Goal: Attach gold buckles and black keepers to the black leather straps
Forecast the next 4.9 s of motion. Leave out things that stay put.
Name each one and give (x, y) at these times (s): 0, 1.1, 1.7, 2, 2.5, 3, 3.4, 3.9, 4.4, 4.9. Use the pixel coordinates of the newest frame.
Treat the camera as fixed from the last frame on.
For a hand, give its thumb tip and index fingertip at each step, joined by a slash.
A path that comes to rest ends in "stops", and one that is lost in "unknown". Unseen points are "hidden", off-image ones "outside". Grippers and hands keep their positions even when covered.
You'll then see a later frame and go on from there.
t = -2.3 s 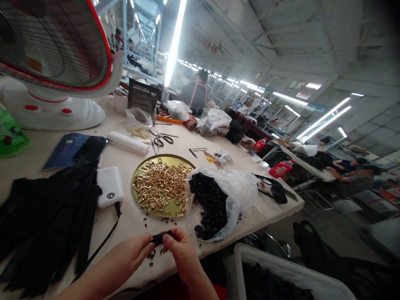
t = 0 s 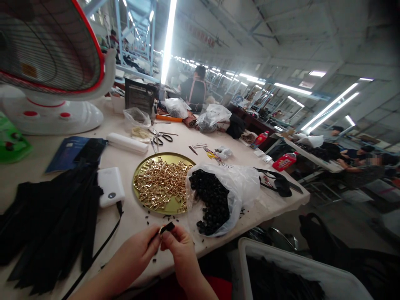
gold buckle: (161, 231) (164, 232) (163, 234) (164, 236) (163, 237) (163, 234) (177, 230) (177, 226) (177, 222) hidden
left hand: (163, 237)/(163, 244) (168, 237)/(162, 247) (166, 240)/(159, 251) (167, 245)/(162, 255) (170, 244)/(162, 255) (167, 239)/(162, 243) (166, 235)/(166, 241) (172, 226)/(169, 235) (169, 229)/(169, 237) (168, 236)/(167, 243)
right hand: (165, 231)/(163, 230) (172, 229)/(170, 235) (167, 234)/(167, 235) (168, 236)/(168, 239) (166, 239)/(168, 239) (167, 241)/(160, 246) (206, 210)/(203, 208) (176, 228)/(180, 223) (179, 227)/(178, 229) (177, 231)/(181, 228)

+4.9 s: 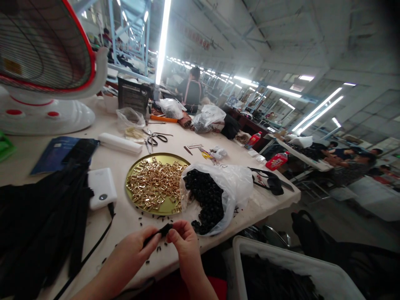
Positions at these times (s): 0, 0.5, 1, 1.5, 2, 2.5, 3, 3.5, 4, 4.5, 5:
black leather strap: (159, 233) (157, 235) (157, 234) (158, 234) (158, 236) (161, 245) (161, 248) (161, 240) (160, 235) (160, 238) (157, 239)
black keeper loop: (168, 227) (167, 230) (167, 229) (167, 229) (167, 231) (164, 243) (165, 245) (165, 237) (163, 232) (163, 234) (167, 234)
left hand: (161, 237)/(160, 244) (160, 237)/(157, 249) (162, 237)/(159, 249) (164, 238)/(161, 249) (163, 238)/(162, 247) (161, 247)/(162, 256) (161, 249)/(165, 256) (161, 239)/(160, 249) (160, 239)/(157, 246) (160, 243)/(161, 248) (161, 244)/(158, 246)
right hand: (170, 231)/(175, 228) (168, 234)/(170, 227) (167, 235)/(171, 234) (167, 237)/(172, 235) (169, 238)/(172, 234) (166, 245)/(166, 240) (165, 251)/(166, 247) (167, 239)/(166, 240) (165, 237)/(166, 239) (169, 237)/(170, 234) (174, 230)/(174, 231)

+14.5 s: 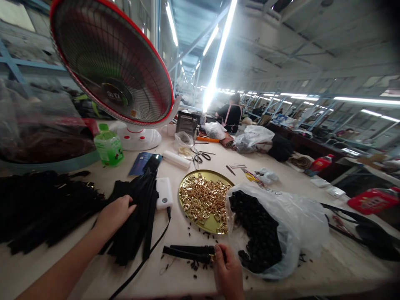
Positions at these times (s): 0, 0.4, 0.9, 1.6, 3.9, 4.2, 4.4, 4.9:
black leather strap: hidden (178, 229) (186, 267) (198, 262) hidden (182, 227) (181, 231) (189, 233)
left hand: (136, 205)/(134, 205) (172, 214)/(168, 217) (204, 254)/(209, 258) (215, 256)/(217, 256) unknown
right hand: (218, 250)/(215, 251) (214, 249)/(206, 237) (225, 243)/(219, 242) (240, 248)/(239, 245) (199, 184)/(200, 179) (201, 197)/(200, 193) (204, 204)/(201, 203) (218, 208)/(215, 208)

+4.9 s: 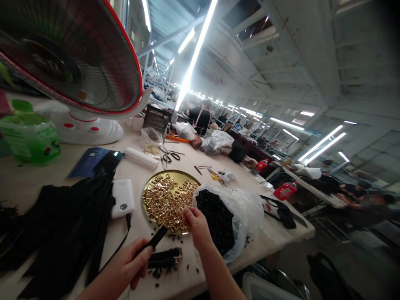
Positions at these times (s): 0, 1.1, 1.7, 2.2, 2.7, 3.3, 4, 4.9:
black leather strap: (153, 242) (161, 241) (163, 246) (171, 246) (171, 259) (169, 260) (173, 261) (175, 261)
gold buckle: (186, 212) (171, 249) (172, 253) (180, 248) (170, 259) (170, 262) (172, 264) (174, 271)
left hand: (156, 245)/(152, 257) (169, 247)/(165, 253) (169, 254)/(165, 260) (172, 255)/(166, 270) (174, 268)/(170, 276) (174, 267)/(167, 278) (177, 265)/(170, 279) (178, 265)/(170, 281)
right hand: (186, 209)/(182, 210) (169, 271)/(169, 268) (166, 271)/(169, 248) (183, 250)/(182, 247) (174, 260)/(174, 260) (173, 260)/(171, 266) (176, 263)/(175, 265) (177, 272)/(174, 273)

